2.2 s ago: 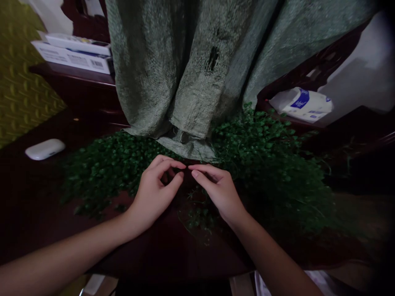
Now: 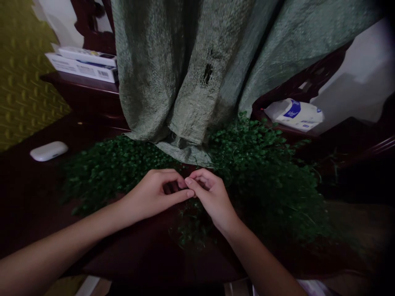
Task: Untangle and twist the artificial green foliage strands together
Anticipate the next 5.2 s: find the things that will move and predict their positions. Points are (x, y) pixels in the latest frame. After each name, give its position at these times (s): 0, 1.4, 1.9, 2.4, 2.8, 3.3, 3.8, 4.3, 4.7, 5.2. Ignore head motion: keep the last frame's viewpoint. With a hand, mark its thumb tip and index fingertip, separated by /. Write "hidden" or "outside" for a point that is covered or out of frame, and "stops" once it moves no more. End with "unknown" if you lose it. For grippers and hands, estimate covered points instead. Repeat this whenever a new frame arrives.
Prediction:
thin artificial green foliage strand: (193, 224) (186, 226) (184, 225) (185, 225) (185, 225) (187, 221) (192, 207) (193, 209) stops
left hand: (192, 190)/(188, 191) (181, 189)/(174, 200) (180, 189)/(175, 202) (181, 192)/(172, 202) (180, 192)/(169, 203) (180, 190)/(174, 203) (175, 165)/(173, 166) (170, 164)/(177, 163) (166, 164)/(175, 159) (192, 196)/(185, 198)
right hand: (185, 180)/(188, 182) (190, 192)/(185, 194) (189, 195)/(188, 198) (188, 196)/(188, 192) (186, 197)/(188, 192) (187, 193)/(194, 188) (194, 180)/(198, 177) (196, 179)/(199, 177) (198, 178)/(200, 176) (189, 180)/(193, 179)

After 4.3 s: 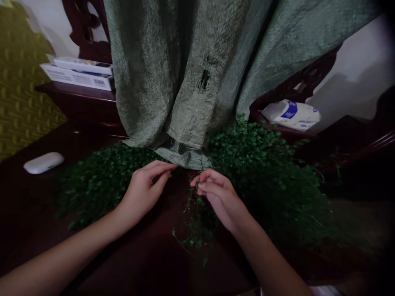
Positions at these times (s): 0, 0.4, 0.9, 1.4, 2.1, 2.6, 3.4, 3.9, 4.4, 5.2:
thin artificial green foliage strand: (196, 218) (197, 218) (196, 221) (195, 225) (191, 217) (190, 221) (188, 220) (186, 217) (194, 205) (203, 205)
left hand: (171, 171)/(178, 169) (167, 171)/(175, 165) (194, 203)/(187, 206) (189, 207)/(192, 208) (183, 197)/(180, 193) (185, 200)/(178, 195) (187, 195)/(175, 194) (192, 202)/(172, 199) (185, 181)/(179, 181) (172, 175)/(169, 173)
right hand: (198, 186)/(201, 183) (200, 185)/(202, 182) (191, 187)/(195, 186) (190, 189)/(192, 189) (190, 197)/(181, 193) (192, 199)/(187, 199) (193, 196)/(188, 201) (197, 194)/(192, 196) (203, 182)/(205, 184) (212, 177)/(214, 179)

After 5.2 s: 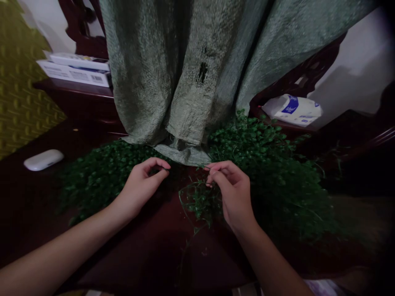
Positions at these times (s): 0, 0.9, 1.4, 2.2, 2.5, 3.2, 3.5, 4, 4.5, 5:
thin artificial green foliage strand: (201, 200) (214, 220) (209, 243) (201, 218) (200, 220) (195, 224) (193, 224) (189, 229) (193, 228) (195, 212)
left hand: (171, 171)/(168, 169) (188, 191)/(189, 190) (180, 210)/(183, 217) (185, 193)/(189, 193) (187, 191)/(187, 194) (186, 195)/(189, 197) (184, 198)/(187, 198) (184, 201)/(186, 202) (183, 201)/(181, 203) (174, 171)/(175, 172)
right hand: (211, 172)/(213, 174) (207, 181)/(210, 188) (179, 212)/(196, 218) (192, 193)/(188, 193) (192, 193)/(188, 194) (192, 202)/(193, 205) (191, 200)/(191, 206) (190, 203)/(189, 211) (194, 201)/(192, 210) (199, 187)/(198, 193)

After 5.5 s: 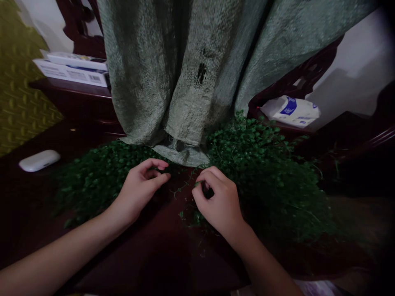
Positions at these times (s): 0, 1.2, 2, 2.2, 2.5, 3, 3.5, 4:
thin artificial green foliage strand: (196, 212) (200, 219) (192, 218) (192, 213) (190, 215) (188, 213) (184, 226) (182, 228)
left hand: (173, 175)/(168, 168) (195, 193)/(195, 195) (176, 205)/(182, 209) (180, 196)/(177, 210) (186, 197)/(190, 193) (188, 187)/(194, 187) (187, 188)/(191, 192) (182, 188)/(187, 195)
right hand: (201, 184)/(197, 187) (216, 170)/(201, 182) (203, 189)/(196, 181) (202, 183)/(201, 171) (198, 184)/(202, 170) (196, 183)/(201, 169) (193, 192)/(186, 183) (191, 191)/(183, 189)

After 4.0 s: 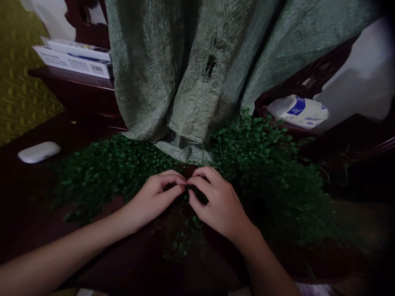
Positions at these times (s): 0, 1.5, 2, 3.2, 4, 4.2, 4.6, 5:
thin artificial green foliage strand: (184, 227) (177, 240) (180, 244) (178, 234) (180, 228) (179, 227) (180, 228) (178, 237)
left hand: (185, 185)/(189, 193) (184, 199)/(181, 211) (181, 197)/(178, 206) (179, 174)/(184, 176) (165, 161)/(175, 166) (164, 161)/(173, 165) (168, 167)/(164, 166) (192, 210)/(200, 204)
right hand: (193, 190)/(185, 187) (188, 203)/(187, 212) (184, 203)/(186, 206) (199, 195)/(201, 199) (208, 187)/(209, 197) (208, 187)/(208, 197) (210, 185)/(211, 199) (201, 194)/(205, 205)

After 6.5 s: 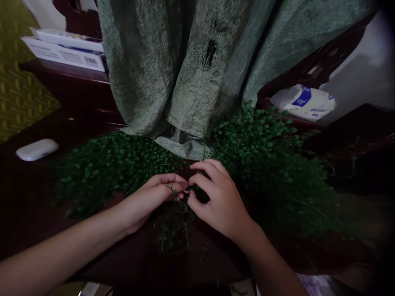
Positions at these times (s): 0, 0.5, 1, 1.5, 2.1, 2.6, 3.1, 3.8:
thin artificial green foliage strand: (177, 219) (177, 217) (176, 222) (174, 226) (173, 233) (171, 235) (182, 208) (184, 210)
left hand: (189, 187)/(191, 190) (189, 185)/(187, 189) (191, 193)/(185, 193) (187, 198)/(182, 198) (186, 205)/(181, 205) (184, 205)/(178, 208) (180, 179)/(181, 180) (173, 172)/(179, 173)
right hand: (195, 189)/(189, 189) (193, 186)/(189, 192) (192, 192)/(184, 194) (192, 197)/(182, 200) (189, 207)/(183, 209) (189, 210)/(183, 209) (198, 183)/(192, 187) (203, 186)/(184, 175)

